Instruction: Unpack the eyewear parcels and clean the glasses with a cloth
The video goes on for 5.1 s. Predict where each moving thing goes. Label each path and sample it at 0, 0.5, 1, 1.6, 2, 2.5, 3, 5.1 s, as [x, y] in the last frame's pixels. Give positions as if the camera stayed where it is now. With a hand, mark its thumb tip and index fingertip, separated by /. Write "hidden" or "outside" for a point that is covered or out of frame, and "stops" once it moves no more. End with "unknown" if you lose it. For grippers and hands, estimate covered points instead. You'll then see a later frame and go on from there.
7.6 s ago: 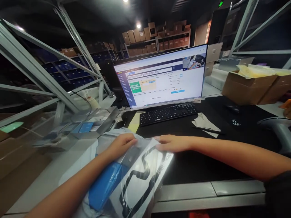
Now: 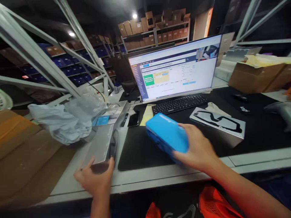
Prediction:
silver eyewear box sleeve: [218, 125] [218, 125] [218, 125] [197, 125] [182, 127] [176, 128] [182, 129] [191, 128]
blue eyewear box: [167, 135] [113, 144] [108, 151] stops
silver eyewear box: [100, 148] [85, 154] stops
right hand: [176, 148]/[177, 125] [97, 170]/[112, 151] [197, 139]/[196, 116] [218, 120]/[217, 110] [203, 114]/[196, 121] [196, 121]/[199, 120] [208, 119]/[212, 115] unknown

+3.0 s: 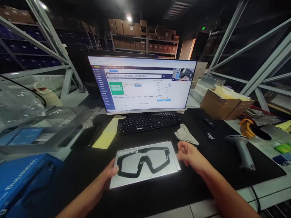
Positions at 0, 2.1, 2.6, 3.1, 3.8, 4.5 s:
silver eyewear box sleeve: [145, 163] [155, 164] [146, 168] [152, 189] [128, 173] [123, 174]
silver inner box tray: hidden hidden hidden [190, 172] [181, 157] [173, 157]
left hand: [118, 164]/[124, 155] [125, 211]/[126, 162] [128, 214]/[126, 170] outside/[122, 176] [111, 192]/[113, 157] [101, 200]/[101, 163]

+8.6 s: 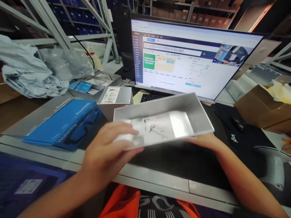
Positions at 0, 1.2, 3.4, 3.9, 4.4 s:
silver inner box tray: [161, 123] [178, 110] stops
black zippered glasses case: [166, 156] [179, 135] [177, 136] [162, 125] [165, 130]
gray pouch with blue drawstring: hidden hidden hidden [161, 121] [163, 134]
left hand: [139, 144]/[138, 147] [162, 145]/[172, 130] [178, 156]/[166, 123] [156, 130]/[157, 122] unknown
right hand: [184, 133]/[182, 125] [189, 148]/[184, 131] [186, 128]/[189, 140] [179, 131]/[171, 131] [175, 135]/[172, 134]

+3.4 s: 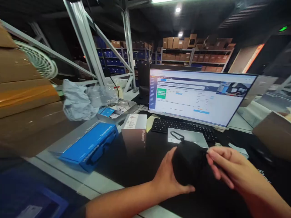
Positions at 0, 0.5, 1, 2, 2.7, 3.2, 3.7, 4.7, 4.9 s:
black zippered glasses case: [190, 163] [175, 151] [178, 157] [184, 167] [190, 169] [187, 172] stops
gray pouch with blue drawstring: hidden [174, 146] [175, 161] [223, 167] [221, 180] [231, 182] [228, 189] [179, 154] [181, 150]
small white paper strip: [237, 149] [237, 149] [237, 149] [237, 149] [237, 149] [224, 136] [228, 148] stops
left hand: [194, 190]/[179, 149] [169, 155]/[169, 147] unknown
right hand: [198, 155]/[203, 169] [191, 158]/[184, 158] [189, 163]/[185, 162] [234, 158]/[222, 155] [210, 163]/[199, 156] [236, 140]/[234, 138] [238, 195]/[222, 185] [189, 150]/[180, 144] [193, 157]/[183, 146]

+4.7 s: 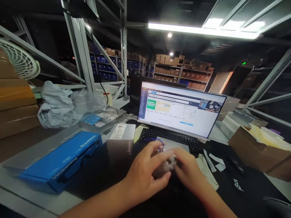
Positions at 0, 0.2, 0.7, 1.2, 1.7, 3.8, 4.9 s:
gray pouch with blue drawstring: [164, 165] [166, 161] [162, 167] [161, 165] [161, 164] [171, 160] hidden
pink-framed glasses: hidden hidden hidden hidden hidden [215, 158] [187, 157]
left hand: [166, 169]/[172, 154] [164, 167]/[170, 163] [160, 176]/[163, 176] [154, 174]/[152, 173] [159, 167]/[159, 167] [157, 165]/[160, 165] [166, 162]/[173, 163]
right hand: [173, 161]/[165, 155] [177, 169]/[169, 158] [169, 175]/[163, 175] [164, 176]/[166, 179] [168, 166]/[165, 167] [236, 155]/[226, 152] [204, 151]/[195, 154]

